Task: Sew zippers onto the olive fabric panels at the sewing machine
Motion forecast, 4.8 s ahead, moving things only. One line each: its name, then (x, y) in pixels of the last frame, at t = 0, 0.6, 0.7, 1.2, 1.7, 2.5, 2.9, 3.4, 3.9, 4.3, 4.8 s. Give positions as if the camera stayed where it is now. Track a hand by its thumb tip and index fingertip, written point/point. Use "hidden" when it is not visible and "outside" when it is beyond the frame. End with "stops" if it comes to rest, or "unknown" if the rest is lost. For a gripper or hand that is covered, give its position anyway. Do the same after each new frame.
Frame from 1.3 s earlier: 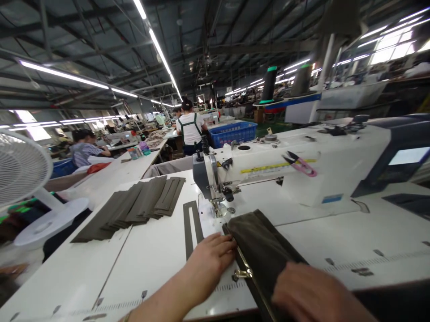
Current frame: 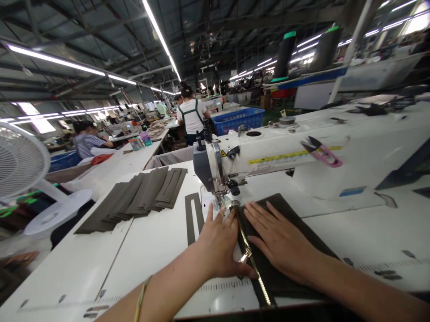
olive fabric panel with gold zipper: (279, 246) (278, 247) (281, 250) (275, 236) (257, 225) (269, 238) (268, 228) (271, 220) (273, 223) (269, 227) (265, 220)
olive slotted zipper facing strip: (195, 217) (195, 217) (195, 217) (195, 217) (210, 254) (234, 247) (235, 237) (225, 218) (233, 226) (235, 238) (233, 235)
left hand: (261, 280)/(244, 215) (261, 282)/(243, 215) (259, 281)/(243, 215) (231, 301)/(229, 257) (206, 279)/(212, 265) (225, 234)/(230, 227) (226, 232)/(230, 224) unknown
right hand: (255, 231)/(246, 209) (312, 242)/(319, 241) (308, 236)/(309, 238) (248, 240)/(235, 220) (246, 241)/(234, 224) (246, 238)/(224, 220) (241, 235)/(225, 216) (230, 225)/(224, 211) (234, 225)/(229, 211) (238, 239)/(222, 220) (239, 234)/(223, 217)

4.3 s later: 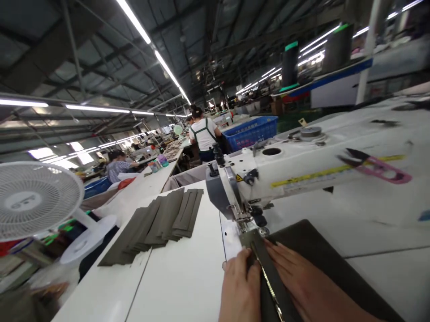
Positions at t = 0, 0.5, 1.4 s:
olive fabric panel with gold zipper: (316, 268) (308, 258) (297, 242)
olive slotted zipper facing strip: (269, 282) (262, 278) (255, 253)
left hand: (254, 271)/(261, 264) (252, 265)/(258, 259) (247, 255)/(254, 252)
right hand: (275, 283)/(249, 255) (274, 276)/(249, 251) (268, 263)/(247, 241)

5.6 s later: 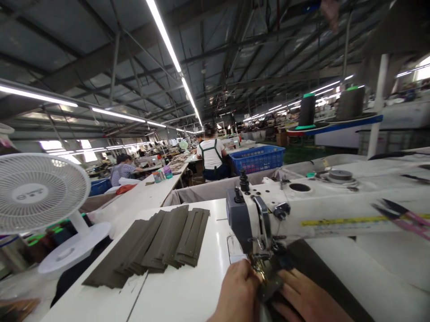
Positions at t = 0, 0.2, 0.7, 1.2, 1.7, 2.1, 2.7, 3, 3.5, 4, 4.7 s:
olive fabric panel with gold zipper: (309, 273) (308, 269) (303, 283) (309, 284) (314, 281) (314, 275) (307, 266) (303, 265) (305, 261) stops
olive slotted zipper facing strip: (266, 279) (265, 275) (268, 282) (276, 284) (271, 281) (269, 270) (265, 266) stops
left hand: (259, 292)/(263, 289) (262, 298)/(264, 291) (265, 303)/(270, 295) (266, 296)/(271, 297) (271, 316)/(286, 316) (274, 306)/(280, 305) (263, 286)/(266, 286) (259, 286)/(264, 293) (258, 276)/(260, 284) (258, 273)/(259, 279) (259, 277)/(259, 276)
right hand: (282, 299)/(269, 294) (276, 286)/(266, 286) unknown

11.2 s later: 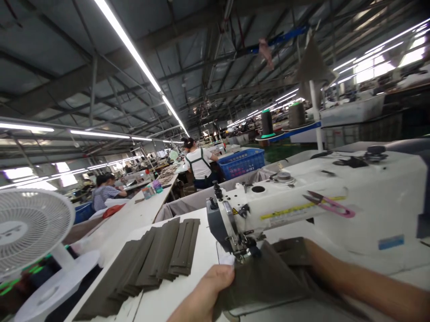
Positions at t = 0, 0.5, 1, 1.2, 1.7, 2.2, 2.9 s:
olive fabric panel with gold zipper: (269, 279) (287, 290) (297, 297) (291, 289) (293, 301) (296, 293) (300, 296)
olive slotted zipper facing strip: (282, 253) (280, 268) (285, 267) (281, 261) (279, 259) (281, 257) (284, 255)
left hand: (242, 276)/(256, 297) outside outside outside (238, 276)/(246, 276) (245, 280)/(248, 277) (247, 274)/(251, 275)

